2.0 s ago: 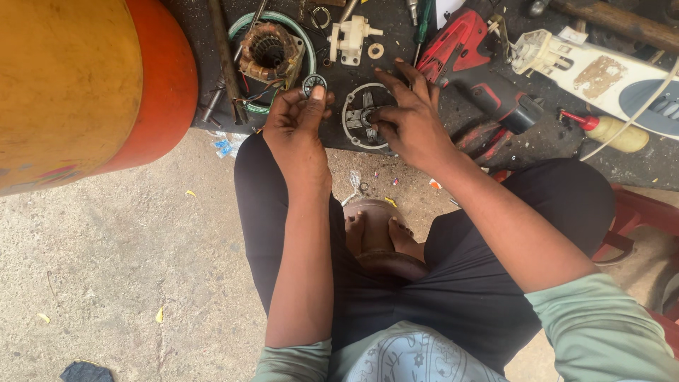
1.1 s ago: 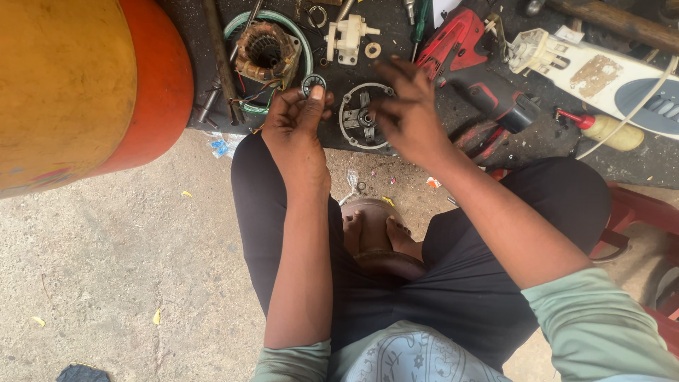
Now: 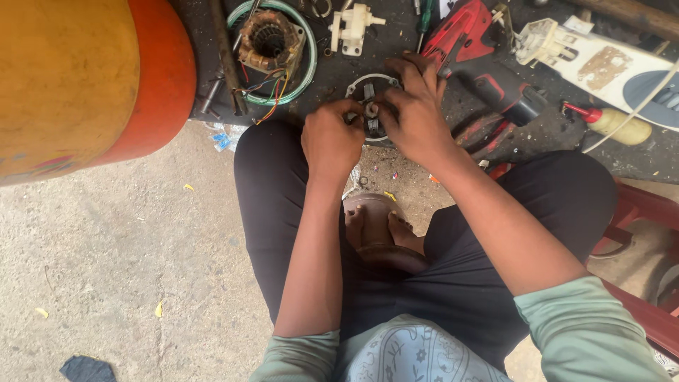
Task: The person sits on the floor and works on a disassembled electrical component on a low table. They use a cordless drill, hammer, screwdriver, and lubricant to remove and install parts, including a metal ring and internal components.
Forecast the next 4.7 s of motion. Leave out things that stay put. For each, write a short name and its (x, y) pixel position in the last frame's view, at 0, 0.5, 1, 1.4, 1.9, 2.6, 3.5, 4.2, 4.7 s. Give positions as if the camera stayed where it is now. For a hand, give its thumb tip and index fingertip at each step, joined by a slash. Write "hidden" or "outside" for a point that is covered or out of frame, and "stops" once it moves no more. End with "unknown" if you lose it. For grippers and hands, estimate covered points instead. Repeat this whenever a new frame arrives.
left hand: (359, 119)/(361, 106) (366, 113)/(367, 106) (365, 116)/(363, 114) (365, 117)/(363, 108) (364, 116)/(361, 113) (364, 117)/(361, 111) (358, 112)/(328, 98) (361, 111)/(336, 105) (355, 112)/(334, 106)
right hand: (385, 111)/(383, 102) (384, 118)/(376, 107) (381, 119)/(375, 109) (385, 119)/(376, 111) (383, 128)/(376, 118) (380, 124)/(374, 115) (374, 114)/(379, 110) stops

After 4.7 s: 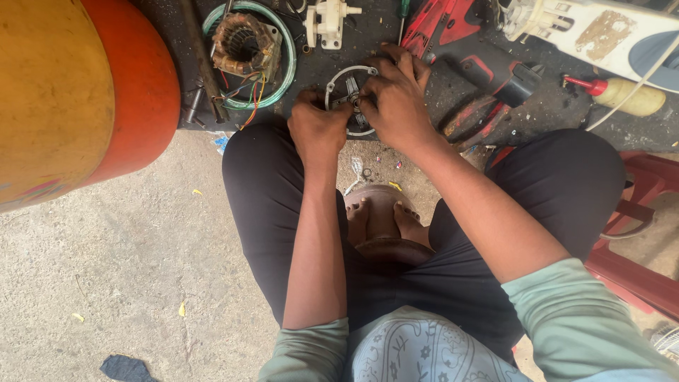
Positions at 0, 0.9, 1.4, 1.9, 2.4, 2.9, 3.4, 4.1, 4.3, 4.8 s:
oil bottle with red nozzle: (627, 95) (627, 95) (627, 95) (627, 95) (627, 95) (627, 95) (627, 95) (623, 105) (653, 135) (525, 81)
left hand: (346, 105)/(326, 101) (351, 104)/(336, 103) (351, 103)/(338, 104) (356, 98)/(337, 104) (352, 100)/(338, 101) (351, 100)/(337, 100) (332, 91)/(316, 89) (330, 84)/(318, 92) (329, 82)/(318, 90) (326, 79)/(316, 86)
right hand: (363, 104)/(368, 102) (362, 105)/(368, 99) (372, 105)/(369, 99) (370, 106)/(374, 103) (377, 104)/(374, 95) (379, 113)/(368, 112) unknown

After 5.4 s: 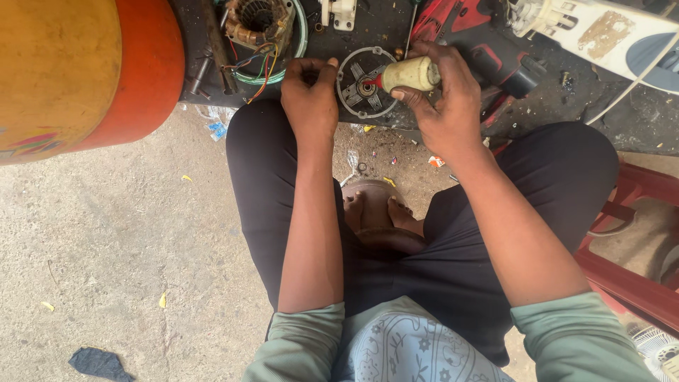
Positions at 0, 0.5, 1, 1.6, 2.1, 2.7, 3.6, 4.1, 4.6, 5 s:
oil bottle with red nozzle: (407, 75) (414, 72) (409, 80) (408, 76) (415, 81) (418, 74) (410, 75) (410, 83) (587, 26) (670, 59)
left hand: (332, 62)/(324, 69) (333, 61)/(326, 70) (334, 62)/(326, 70) (336, 62)/(328, 71) (336, 62)/(328, 70) (335, 62)/(328, 70) (318, 68)/(320, 60) (319, 69)/(319, 59) (320, 71)/(320, 54) (329, 67)/(315, 50)
right hand: (392, 91)/(415, 48) (401, 87)/(423, 49) (397, 95)/(417, 57) (397, 86)/(417, 57) (405, 90)/(423, 61) (409, 84)/(426, 56) (400, 85)/(420, 56) (403, 93)/(417, 66) (566, 55)/(619, 26) (657, 67)/outside

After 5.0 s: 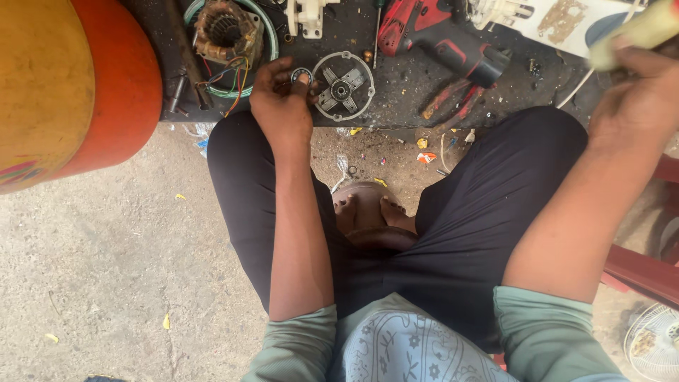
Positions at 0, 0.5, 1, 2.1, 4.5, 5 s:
small toothed metal ring: (301, 77) (321, 77) (353, 116) (344, 94) stops
oil bottle with red nozzle: (631, 37) (544, 71) stops
left hand: (306, 75)/(291, 59) (309, 70)/(314, 63) (342, 111)/(337, 99) (296, 87)/(297, 92) (298, 97)/(303, 93) (317, 74)/(315, 70)
right hand: (622, 46)/(653, 19) (546, 86)/(580, 52) (373, 128)/(373, 94) (350, 108)/(346, 93) unknown

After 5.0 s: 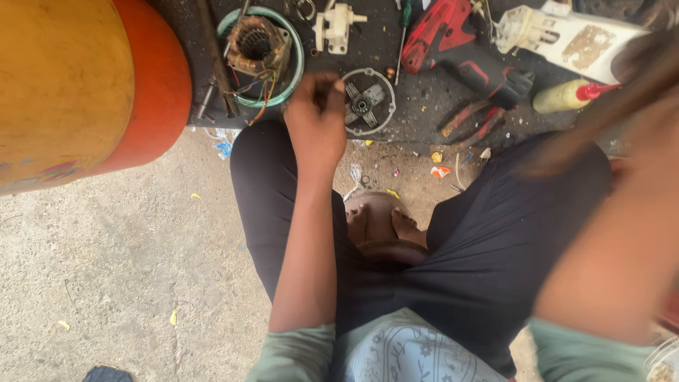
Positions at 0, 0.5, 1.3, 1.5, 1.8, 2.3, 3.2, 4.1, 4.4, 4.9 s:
ball-peen hammer with wooden handle: (615, 111) (547, 142) (523, 133) (521, 134) (521, 132) (514, 130) (510, 132) (501, 128) (478, 126) (416, 93)
rusty metal pipe: (217, 57) (217, 57) (217, 57) (207, 56) (213, 59) (177, 54) (337, 51) (365, 78) (372, 80) (369, 74)
left hand: (340, 87)/(337, 83) (209, 93)/(210, 90) (204, 105)/(207, 103) (212, 82)/(217, 88) (223, 83)/(220, 81) (215, 76)/(186, 48) (347, 82)/(351, 55) (357, 97)/(370, 80) (354, 96)/(369, 74) (351, 92)/(365, 65)
right hand: (653, 33)/(633, 59) (518, 121)/(511, 144) (497, 117)/(493, 137) (495, 115)/(493, 136) (495, 114)/(493, 135) (485, 116)/(484, 139) (479, 117)/(480, 140) (469, 118)/(473, 130) (442, 132)/(454, 118) (414, 126)/(418, 49)

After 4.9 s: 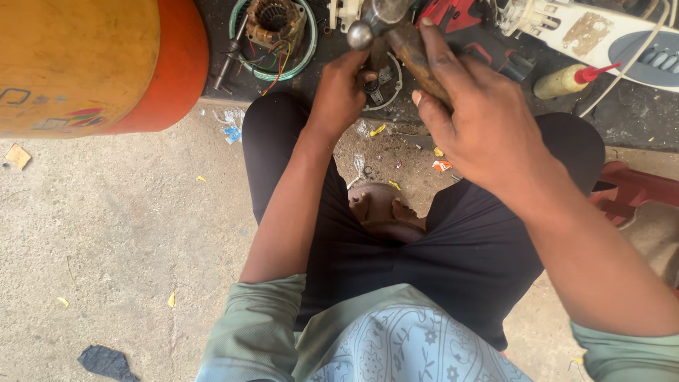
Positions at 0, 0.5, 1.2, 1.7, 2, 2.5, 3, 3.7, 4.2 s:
ball-peen hammer with wooden handle: (422, 66) (416, 71) (420, 60) (426, 69) (427, 67) (426, 84) (436, 45) (421, 58) (413, 79)
rusty metal pipe: (378, 55) (376, 64) (378, 57) (379, 61) (379, 62) (374, 31) (379, 48) (381, 57) (397, 39)
left hand: (359, 78)/(373, 50) (363, 76)/(378, 50) (362, 79)/(377, 49) (359, 76)/(379, 54) (361, 78)/(381, 58) (366, 76)/(379, 49) (373, 72)/(377, 51) stops
right hand: (418, 100)/(426, 22) (426, 110)/(424, 30) (431, 103)/(429, 15) (437, 106)/(434, 23) (446, 102)/(445, 35) (438, 116)/(433, 60) (447, 86)/outside (430, 93)/(418, 10) (436, 114)/(426, 42)

